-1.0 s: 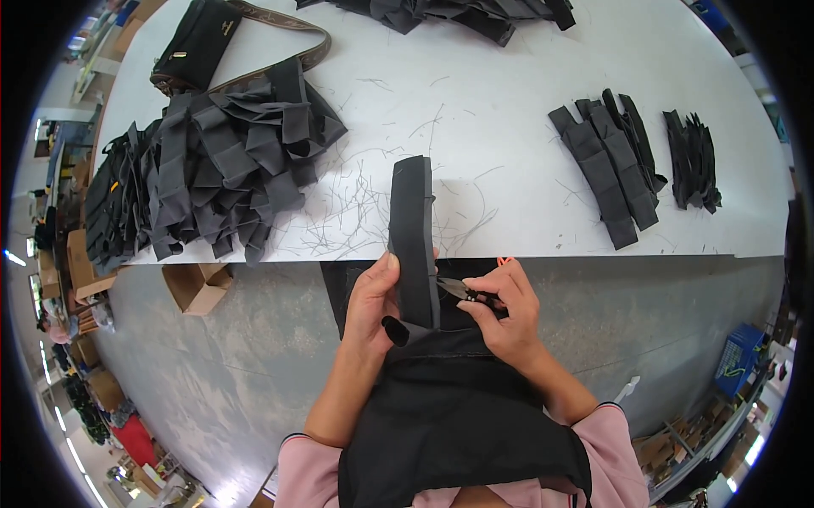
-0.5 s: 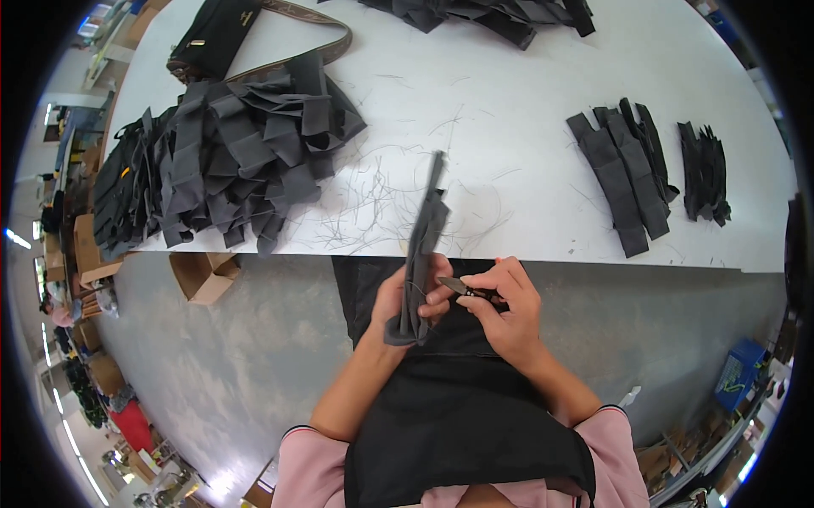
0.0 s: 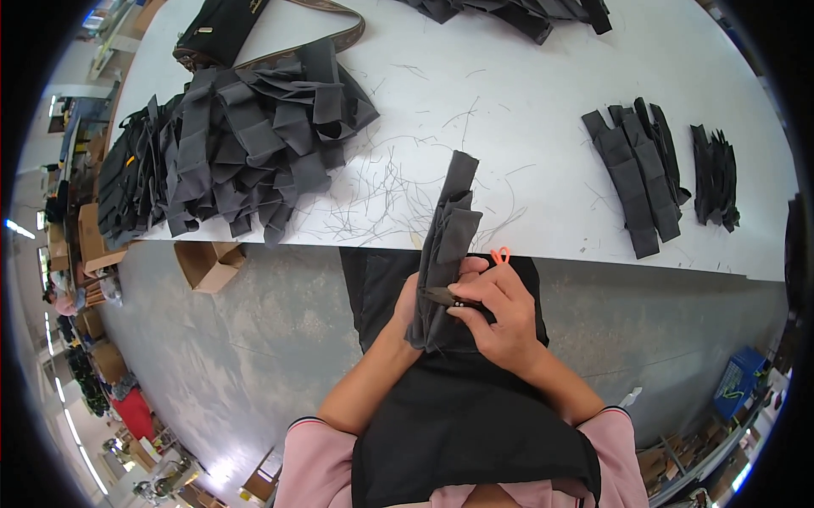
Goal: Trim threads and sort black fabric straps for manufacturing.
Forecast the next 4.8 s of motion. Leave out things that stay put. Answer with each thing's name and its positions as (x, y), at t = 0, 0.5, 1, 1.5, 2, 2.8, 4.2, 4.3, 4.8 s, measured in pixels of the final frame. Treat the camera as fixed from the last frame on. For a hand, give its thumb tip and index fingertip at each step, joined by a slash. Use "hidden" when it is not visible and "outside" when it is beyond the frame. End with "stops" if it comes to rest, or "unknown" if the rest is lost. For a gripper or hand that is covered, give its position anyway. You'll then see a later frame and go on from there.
black fabric strap bundle: (444, 251) (447, 251) (452, 253) (446, 268) (444, 269) (446, 280) (462, 284) (473, 295) (454, 309)
thread snips with orange ribbon: (457, 300) (454, 300) (458, 300) (470, 305) (503, 261) (506, 266) (510, 261) (524, 228) (512, 238)
left hand: (445, 262)/(479, 260) (450, 259)/(485, 258) (449, 254)/(486, 257) (452, 264)/(462, 248) (461, 272)/(461, 262) (464, 287)/(464, 272) (479, 297)/(477, 264) (478, 296)/(483, 260) (478, 266)/(487, 246)
right hand: (459, 304)/(463, 287) (454, 301)/(457, 288) (454, 304)/(460, 288) (450, 319)/(455, 291) (497, 265)/(506, 243) (500, 272)/(510, 253) (495, 262)/(503, 247) (502, 245)/(506, 237) (510, 242)/(501, 219)

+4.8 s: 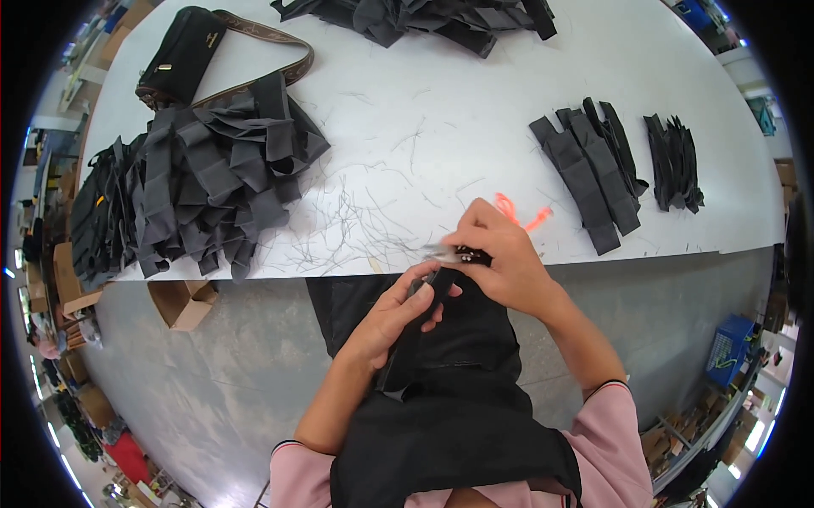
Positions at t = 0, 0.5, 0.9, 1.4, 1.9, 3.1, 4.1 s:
black fabric strap bundle: (415, 328) (392, 278) (396, 275) (398, 275) (396, 273) (440, 298) (413, 305)
thread snips with orange ribbon: (460, 254) (513, 257) (472, 262) (473, 266) (471, 266) (475, 232) (461, 288)
left hand: (431, 285)/(440, 264) (425, 287)/(414, 255) (425, 286)/(415, 256) (426, 286)/(417, 257) (424, 285)/(417, 256) (448, 316)/(419, 244) (425, 293)/(429, 285)
right hand: (459, 258)/(448, 238) (478, 257)/(484, 239) (465, 269)/(471, 248) (468, 271)/(473, 251) (470, 271)/(474, 254) (448, 237)/(450, 242) (461, 293)/(460, 277)

